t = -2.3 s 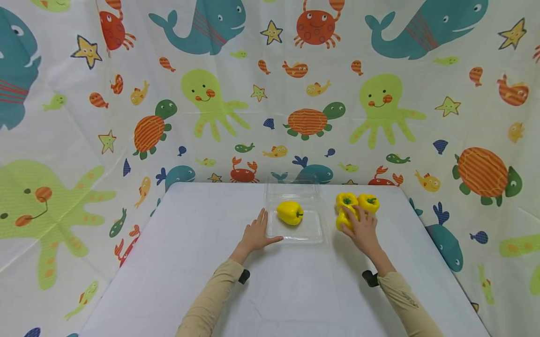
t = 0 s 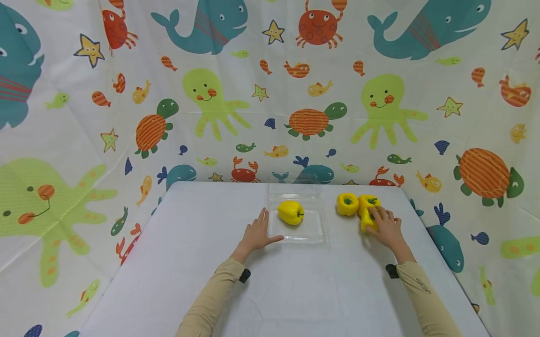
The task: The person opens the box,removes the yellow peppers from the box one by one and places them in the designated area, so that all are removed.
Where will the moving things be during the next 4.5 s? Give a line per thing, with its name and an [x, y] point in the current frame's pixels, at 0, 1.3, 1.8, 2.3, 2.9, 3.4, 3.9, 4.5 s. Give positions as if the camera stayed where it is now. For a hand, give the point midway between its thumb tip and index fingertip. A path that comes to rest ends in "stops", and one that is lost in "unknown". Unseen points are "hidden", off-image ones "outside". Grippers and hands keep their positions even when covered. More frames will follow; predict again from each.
right hand: [364, 219] [366, 220] [365, 220] [365, 221] [365, 219] [364, 219] [364, 214] [350, 213]

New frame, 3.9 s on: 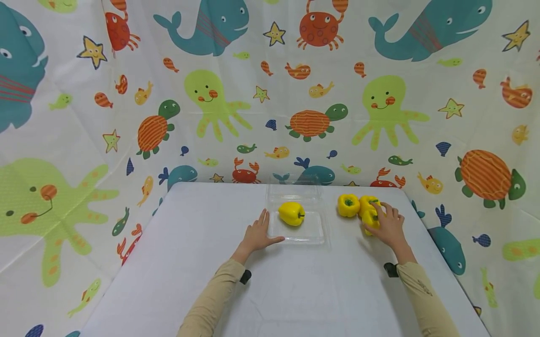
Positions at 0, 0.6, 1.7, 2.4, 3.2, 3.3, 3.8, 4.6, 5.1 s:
right hand: [365, 216] [351, 214] [320, 218] [300, 218] [289, 215] [288, 215] [285, 215] stops

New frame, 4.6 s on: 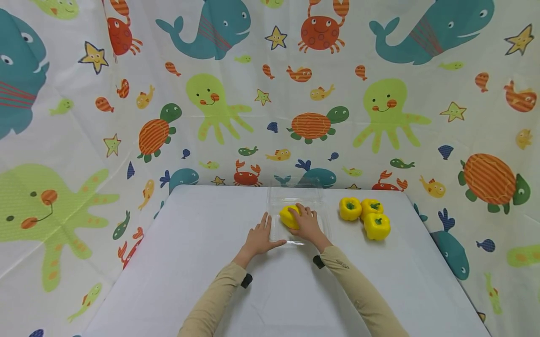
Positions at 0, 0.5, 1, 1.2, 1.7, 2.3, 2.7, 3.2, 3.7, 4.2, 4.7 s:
yellow bell pepper: [292, 218] [291, 218] [292, 220] [293, 221] [294, 220] [297, 220] [299, 220] [302, 219] [308, 222] [312, 223] [319, 222]
right hand: [284, 221] [284, 221] [284, 223] [284, 224] [286, 222] [288, 223] [290, 222] [293, 223] [299, 225] [304, 225] [311, 222]

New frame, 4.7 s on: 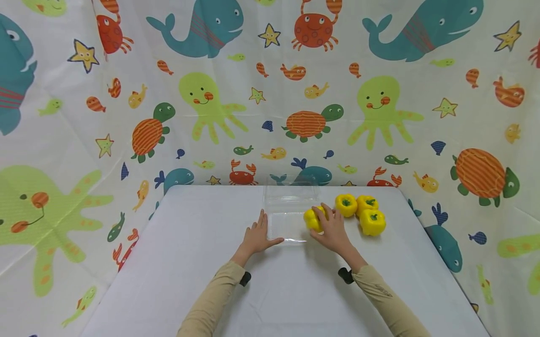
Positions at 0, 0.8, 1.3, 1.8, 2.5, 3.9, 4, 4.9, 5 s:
yellow bell pepper: [316, 219] [329, 218] [335, 215] [340, 215] [347, 216] [349, 221] stops
right hand: [307, 219] [319, 217] [324, 214] [332, 212] [338, 213] [340, 216] stops

